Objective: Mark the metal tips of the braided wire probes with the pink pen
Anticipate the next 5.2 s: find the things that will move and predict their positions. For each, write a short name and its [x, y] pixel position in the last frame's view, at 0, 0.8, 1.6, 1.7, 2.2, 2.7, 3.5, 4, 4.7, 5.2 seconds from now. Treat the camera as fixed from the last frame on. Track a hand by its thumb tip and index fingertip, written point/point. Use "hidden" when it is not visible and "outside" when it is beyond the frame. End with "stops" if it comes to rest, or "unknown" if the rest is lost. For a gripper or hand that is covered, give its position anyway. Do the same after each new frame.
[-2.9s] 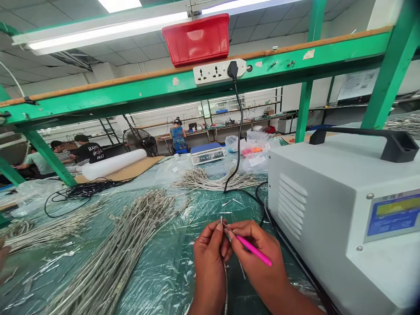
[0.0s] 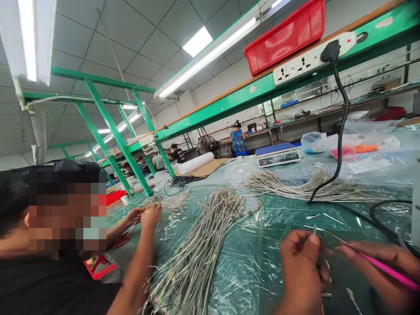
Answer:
pink pen tool: hidden hidden [382, 298] [382, 296] [381, 293] [390, 283] [384, 292] [387, 303] [380, 284] [380, 295]
silver braided wire probe: [318, 262] [315, 281] [319, 279] [319, 278] [320, 279] [317, 276] [325, 280] [328, 280] [325, 279] [321, 276]
left hand: [311, 234]/[338, 250] [302, 249]/[301, 242] [318, 249]/[325, 260] [319, 250]/[325, 260] [320, 251]/[324, 258] [317, 248]/[319, 257] [324, 252]/[328, 263] [332, 258]/[334, 268] [324, 252]/[331, 266] [318, 252]/[319, 249]

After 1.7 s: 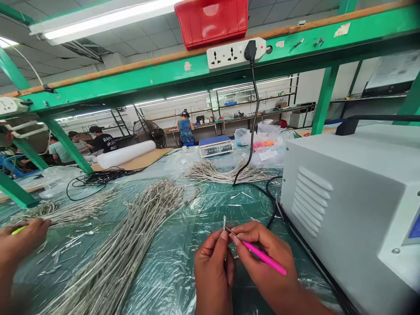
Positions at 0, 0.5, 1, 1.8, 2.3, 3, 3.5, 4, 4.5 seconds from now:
pink pen tool: [260, 254] [260, 251] [265, 241] [261, 250] [261, 259] [260, 244] [259, 253] [260, 253] [261, 249]
left hand: [228, 229]/[233, 236] [229, 230]/[233, 233] [226, 229]/[229, 234] [231, 231]/[235, 237] [236, 234]/[238, 240] [231, 231]/[236, 240] [227, 232]/[230, 227] [230, 233]/[230, 228] [232, 234]/[233, 228]
right hand: [238, 239]/[240, 244] [240, 236]/[240, 242] [246, 227]/[245, 232] [241, 235]/[242, 242] [241, 240]/[239, 246] [244, 231]/[245, 240] [241, 238]/[244, 245] [241, 236]/[243, 246] [244, 232]/[243, 239]

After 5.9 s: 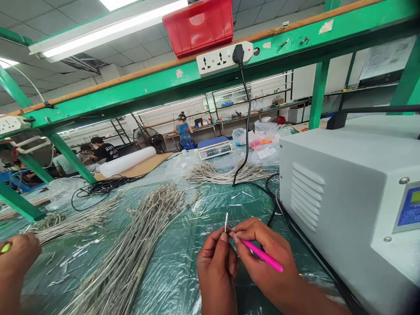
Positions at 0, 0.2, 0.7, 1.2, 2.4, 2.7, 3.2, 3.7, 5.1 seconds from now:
pink pen tool: [258, 251] [258, 251] [263, 233] [257, 250] [258, 252] [256, 262] [260, 257] [262, 247] [261, 251]
left hand: [227, 232]/[230, 231] [227, 232]/[230, 229] [231, 232]/[233, 232] [225, 231]/[226, 233] [229, 231]/[231, 233] [229, 231]/[231, 235] [231, 231]/[235, 236] [236, 232]/[240, 239] [229, 230]/[232, 235]
right hand: [240, 236]/[241, 244] [241, 236]/[242, 244] [250, 223]/[247, 227] [240, 237]/[240, 245] [243, 235]/[239, 241] [242, 241]/[234, 250] [241, 240]/[237, 246] [248, 229]/[244, 235] [244, 235]/[243, 244]

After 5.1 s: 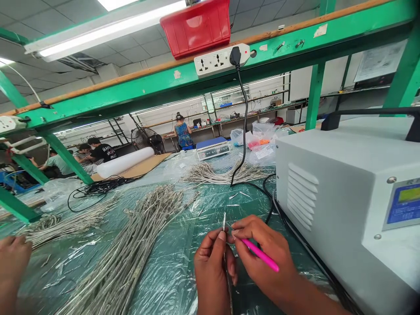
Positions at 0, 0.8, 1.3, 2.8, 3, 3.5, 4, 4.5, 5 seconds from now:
pink pen tool: [257, 250] [258, 251] [264, 247] [255, 248] [258, 241] [263, 251] [257, 253] [257, 253] [260, 243]
left hand: [226, 230]/[229, 235] [225, 231]/[230, 236] [223, 233]/[229, 235] [228, 233]/[232, 229] [228, 233]/[234, 229] [225, 234]/[224, 227] [225, 235]/[225, 228] [227, 235]/[226, 227] [228, 236]/[230, 228]
right hand: [241, 234]/[239, 243] [240, 234]/[239, 241] [243, 232]/[243, 240] [240, 232]/[237, 241] [245, 229]/[240, 234] [242, 232]/[241, 239] [241, 241]/[238, 248] [239, 238]/[238, 245] [244, 229]/[242, 236]

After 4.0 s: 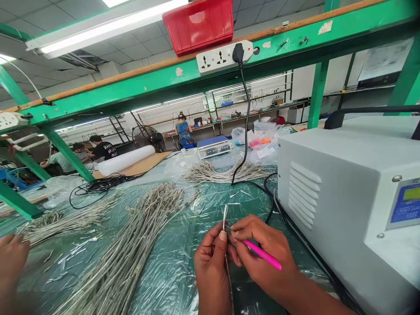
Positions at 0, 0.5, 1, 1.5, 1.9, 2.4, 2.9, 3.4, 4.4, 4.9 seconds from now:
pink pen tool: [258, 250] [258, 250] [262, 241] [259, 229] [265, 220] [259, 253] [257, 254] [259, 251] [260, 257] [261, 253]
left hand: [226, 232]/[226, 225] [228, 232]/[227, 225] [230, 234]/[231, 226] [231, 234]/[234, 232] [224, 233]/[225, 228] [225, 233]/[226, 227] [227, 233]/[226, 227] [228, 234]/[228, 227] stops
right hand: [242, 238]/[239, 245] [240, 235]/[240, 243] [245, 227]/[243, 233] [251, 217]/[247, 221] [243, 216]/[242, 217] [235, 237]/[237, 246] [234, 238]/[237, 248] [237, 233]/[239, 241] [237, 238]/[239, 249] [238, 236]/[241, 245]

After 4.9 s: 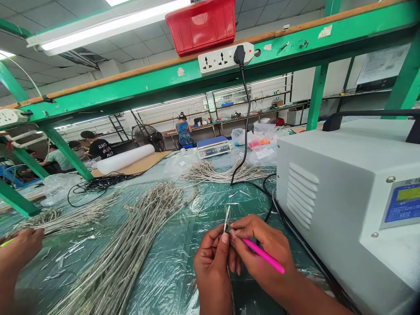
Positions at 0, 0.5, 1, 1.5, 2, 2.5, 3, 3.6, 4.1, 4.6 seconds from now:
pink pen tool: [259, 251] [264, 231] [263, 255] [262, 256] [264, 249] [264, 255] [264, 256] [263, 257] [262, 256] [265, 238]
right hand: [237, 235]/[240, 243] [248, 216]/[247, 221] [239, 236]/[241, 247] [238, 237]/[240, 252] [242, 230]/[243, 240] [240, 236]/[242, 248] [239, 237]/[244, 251] [239, 238]/[243, 251] [241, 234]/[242, 248] [248, 222]/[246, 229]

